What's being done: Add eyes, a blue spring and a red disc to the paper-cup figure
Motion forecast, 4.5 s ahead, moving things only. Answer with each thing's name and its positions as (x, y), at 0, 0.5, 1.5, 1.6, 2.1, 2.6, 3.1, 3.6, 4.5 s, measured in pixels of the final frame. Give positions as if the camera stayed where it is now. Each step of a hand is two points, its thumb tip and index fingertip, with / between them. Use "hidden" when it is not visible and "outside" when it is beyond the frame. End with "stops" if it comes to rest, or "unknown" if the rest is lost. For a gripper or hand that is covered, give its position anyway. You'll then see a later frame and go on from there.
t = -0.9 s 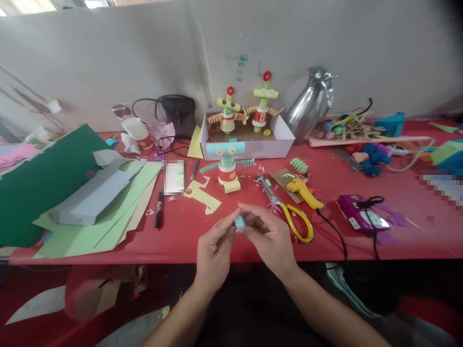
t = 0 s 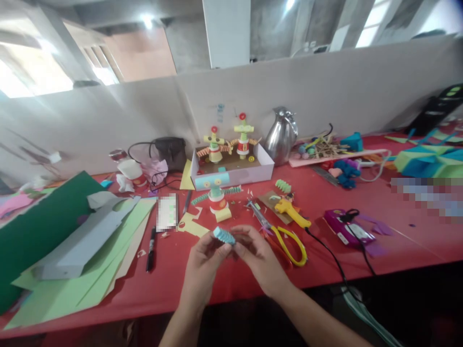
blue paper spring: (224, 236) (214, 162) (207, 170) (207, 170) (208, 169) (209, 168) (209, 167) (208, 169) (202, 165)
left hand: (230, 242)/(229, 235) (200, 181)/(192, 163) (213, 187)/(207, 170) (213, 187)/(207, 170) (214, 186)/(207, 170) (214, 186)/(207, 170) (212, 183)/(206, 165) (211, 180)/(208, 166) (206, 173)/(201, 161)
right hand: (235, 242)/(233, 232) (213, 165)/(210, 150) (208, 172)/(204, 163) (208, 173)/(205, 164) (210, 176)/(204, 163) (207, 177)/(208, 163) (207, 177)/(207, 163) (206, 168)/(207, 155) (265, 190)/(266, 183)

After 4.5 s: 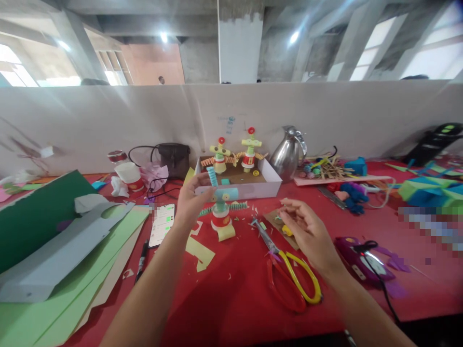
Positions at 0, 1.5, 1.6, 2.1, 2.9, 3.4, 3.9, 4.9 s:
blue paper spring: (213, 177) (209, 245) (208, 245) (249, 240) (236, 248) stops
yellow hot glue gun: (287, 230) (318, 221) (316, 219) (353, 238) (302, 273) (304, 272) (300, 270) (304, 272)
left hand: (216, 187)/(211, 173) (218, 254)/(209, 250) (218, 253)/(207, 249) (257, 246)/(246, 245) (242, 255)/(233, 259) stops
right hand: (283, 212)/(282, 204) (316, 232)/(317, 222) (318, 231)/(316, 226) (332, 240)/(315, 237) (304, 299)/(293, 296) (302, 291)/(303, 300) (301, 292)/(298, 295) (297, 290)/(304, 296)

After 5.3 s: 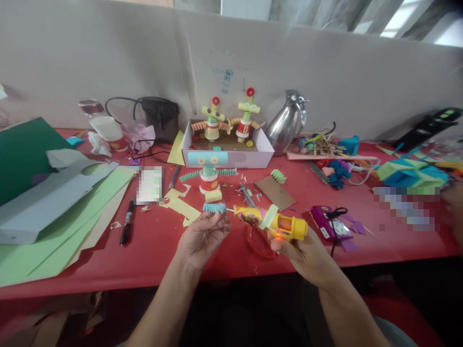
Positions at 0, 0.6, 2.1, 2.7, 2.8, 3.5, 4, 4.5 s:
blue paper spring: (214, 207) (214, 208) (200, 136) (204, 141) (205, 143) (205, 147) (209, 144) (204, 144)
yellow hot glue gun: (276, 226) (276, 226) (279, 201) stops
left hand: (221, 214)/(214, 216) (222, 214)/(214, 215) (205, 148)/(205, 142) (207, 151)/(205, 152) (206, 153)/(205, 152) (206, 156)/(205, 156) (206, 157)/(210, 148) (204, 159)/(207, 143)
right hand: (267, 239)/(274, 246) (266, 239)/(273, 246) (214, 162)/(215, 148) stops

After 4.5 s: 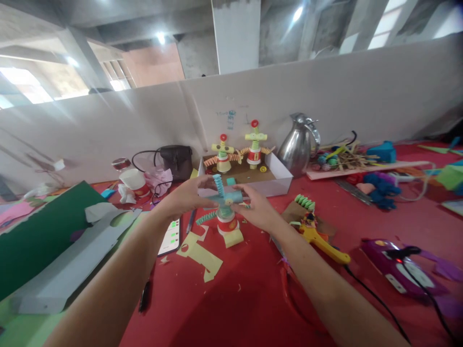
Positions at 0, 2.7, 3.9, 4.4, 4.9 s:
left hand: (221, 204)/(222, 184) (230, 200)/(228, 196) (228, 209)/(223, 197) stops
right hand: (231, 205)/(231, 189) (237, 201)/(233, 192) (224, 197)/(213, 184) (225, 198)/(216, 186) (225, 198)/(212, 185)

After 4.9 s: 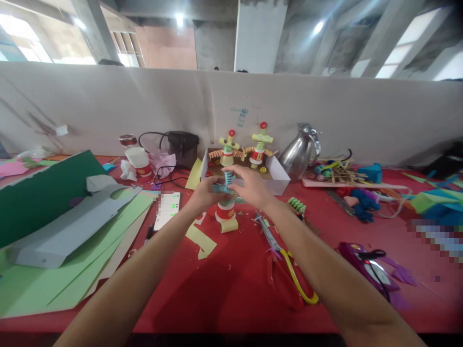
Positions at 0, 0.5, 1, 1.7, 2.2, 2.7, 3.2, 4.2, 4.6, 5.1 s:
small yellow paper roll: (229, 226) (229, 226) (229, 226) (229, 226) (229, 226) (229, 226) (229, 226) (229, 226) (231, 230) (233, 240)
left hand: (232, 197)/(227, 184) (232, 198)/(228, 182) (231, 192)/(229, 182) (230, 191)/(227, 184) (228, 176)/(225, 162) (188, 158)/(188, 164) outside (225, 234)/(226, 220) (224, 238)/(229, 223) (228, 248)/(234, 235)
right hand: (229, 186)/(220, 172) (231, 187)/(225, 166) (231, 183)/(223, 165) (229, 184)/(222, 169) (231, 182)/(228, 162) (281, 276)/(269, 262) outside/(214, 332) (246, 257)/(240, 236) (243, 247)/(247, 225) (234, 246)/(233, 227)

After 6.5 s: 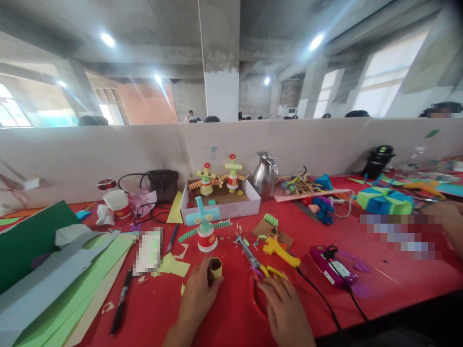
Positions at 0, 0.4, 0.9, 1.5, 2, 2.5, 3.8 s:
left hand: (217, 275)/(216, 262) (215, 269)/(211, 258) (217, 272)/(215, 261) (217, 269)/(214, 255) (196, 264)/(200, 258) (186, 262)/(184, 250) (217, 269)/(210, 252)
right hand: (273, 298)/(257, 282) (272, 298)/(258, 283) (273, 299)/(259, 285) (273, 299)/(262, 285) (272, 301)/(261, 288) stops

